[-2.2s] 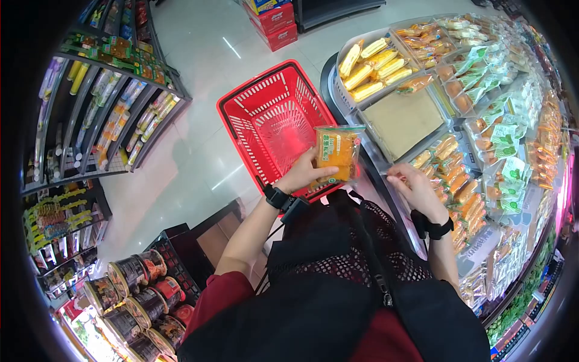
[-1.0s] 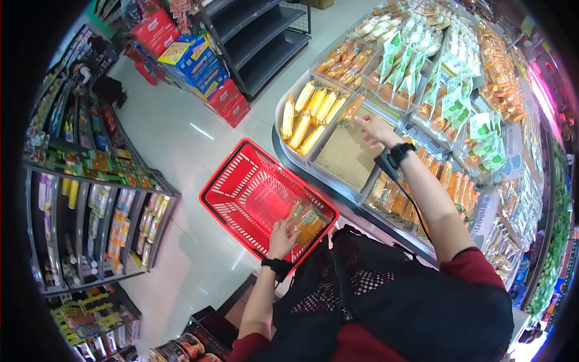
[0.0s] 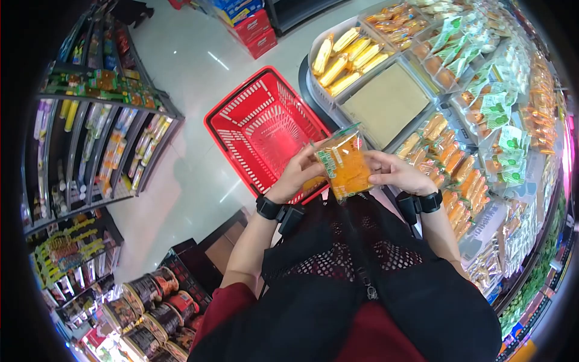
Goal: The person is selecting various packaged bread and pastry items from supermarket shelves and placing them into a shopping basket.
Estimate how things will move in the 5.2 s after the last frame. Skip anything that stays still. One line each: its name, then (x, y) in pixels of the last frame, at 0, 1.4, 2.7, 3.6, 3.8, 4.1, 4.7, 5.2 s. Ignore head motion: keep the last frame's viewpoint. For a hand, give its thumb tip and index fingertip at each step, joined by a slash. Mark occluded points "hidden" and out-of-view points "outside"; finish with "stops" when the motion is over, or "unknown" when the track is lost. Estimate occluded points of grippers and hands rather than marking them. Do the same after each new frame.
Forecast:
orange cake in clear and green wrapper: (345, 164) (397, 75) (388, 73) (405, 80) (404, 75) (405, 74) (414, 65) (414, 65)
left hand: (325, 165)/(328, 142) (256, 181)/(266, 174) (266, 194)/(271, 190) (270, 194)/(269, 190) (270, 195)/(269, 190) (269, 198)/(267, 193) (287, 178)/(279, 167) (289, 168)/(282, 160)
right hand: (370, 179)/(359, 156) (406, 74)/(401, 63) (394, 85)/(398, 79) (404, 82)/(414, 78) (405, 72)/(411, 60) (412, 87)/(417, 70) (396, 124)/(402, 118) (400, 151)/(404, 147)

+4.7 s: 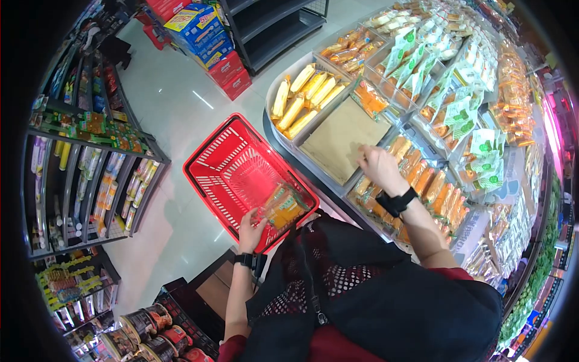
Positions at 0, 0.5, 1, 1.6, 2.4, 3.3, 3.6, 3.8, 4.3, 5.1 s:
orange cake in clear and green wrapper: (370, 98) (370, 98) (370, 98) (364, 101) (373, 139) (372, 138) (371, 138) (367, 143) (361, 114) (333, 125)
left hand: (263, 221)/(255, 211) (265, 211)/(258, 204) (263, 215)/(257, 206) (259, 223)/(252, 214) (259, 224)/(254, 217) (261, 225)/(255, 217) (262, 225)/(255, 218) (264, 227)/(259, 221) (263, 231)/(257, 225) (261, 236)/(255, 231)
right hand: (358, 161)/(363, 153) (363, 187)/(367, 182) (376, 167)/(381, 163) (366, 104)/(374, 94) (383, 124)/(395, 132) (377, 127)/(390, 118) (376, 132)/(392, 125) (376, 135)/(384, 129) (360, 106)/(360, 103) (349, 118)/(337, 103)

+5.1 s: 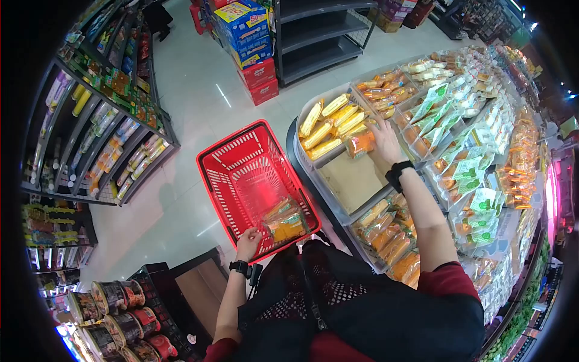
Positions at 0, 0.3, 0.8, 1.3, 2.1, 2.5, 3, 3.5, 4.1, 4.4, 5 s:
orange cake in clear and green wrapper: (280, 212) (280, 212) (280, 212) (280, 212) (280, 211) (302, 206) (376, 148) (379, 143) (383, 135) stops
orange cake in clear and green wrapper: (360, 143) (366, 146) (373, 133) (373, 132) (376, 127) stops
orange cake in clear and green wrapper: hidden hidden hidden hidden hidden hidden (284, 207) (284, 207) (284, 210) (285, 211) (321, 197)
right hand: (375, 140)/(368, 124) (374, 137)/(373, 134) (383, 126)/(381, 124) (386, 130)/(383, 126) (328, 210)/(325, 201) (320, 218)/(311, 194) (387, 146)/(385, 136) (392, 143)/(392, 124) (368, 208)/(370, 192) (336, 217)/(334, 204) (340, 200)/(343, 187)

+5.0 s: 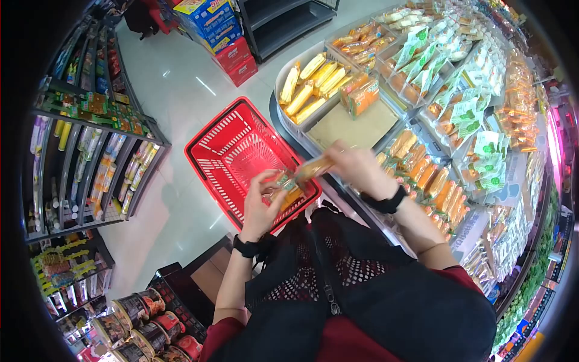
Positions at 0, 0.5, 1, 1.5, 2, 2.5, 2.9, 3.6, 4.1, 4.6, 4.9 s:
orange cake in clear and green wrapper: (313, 168) (375, 105) stops
orange cake in clear and green wrapper: hidden (282, 189) (282, 189) (283, 191) (296, 186) (387, 99) (380, 114) stops
orange cake in clear and green wrapper: hidden hidden hidden hidden hidden (285, 186) (285, 186) (289, 189) (291, 193) (299, 184) (309, 179)
left hand: (282, 193)/(271, 177) (258, 205)/(248, 196) (271, 212)/(261, 205) (283, 207)/(276, 204) (292, 198)/(286, 189) (268, 182)/(262, 171) (258, 212)/(255, 207) (284, 198)/(273, 195) (285, 201)/(280, 197) (290, 206)/(288, 192) (301, 208)/(301, 191)
right hand: (332, 168)/(332, 155) (388, 100)/(383, 93) (381, 154)/(382, 134) (355, 187)/(353, 178) (313, 193)/(304, 177) (398, 103)/(397, 94) (391, 111)/(386, 103) (390, 169)/(389, 153) (367, 173)/(364, 161) (316, 194)/(313, 171) (317, 185)/(317, 165)

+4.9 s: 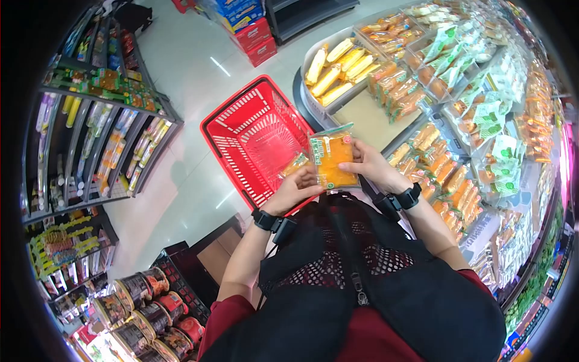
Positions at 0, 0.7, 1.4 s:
orange cake in clear and green wrapper: (334, 159) (412, 108) (412, 112)
left hand: (323, 188)/(324, 171) (279, 181)/(280, 174) (277, 179)/(275, 176)
right hand: (342, 165)/(341, 146) (427, 107)/(424, 99) (412, 127)/(411, 115)

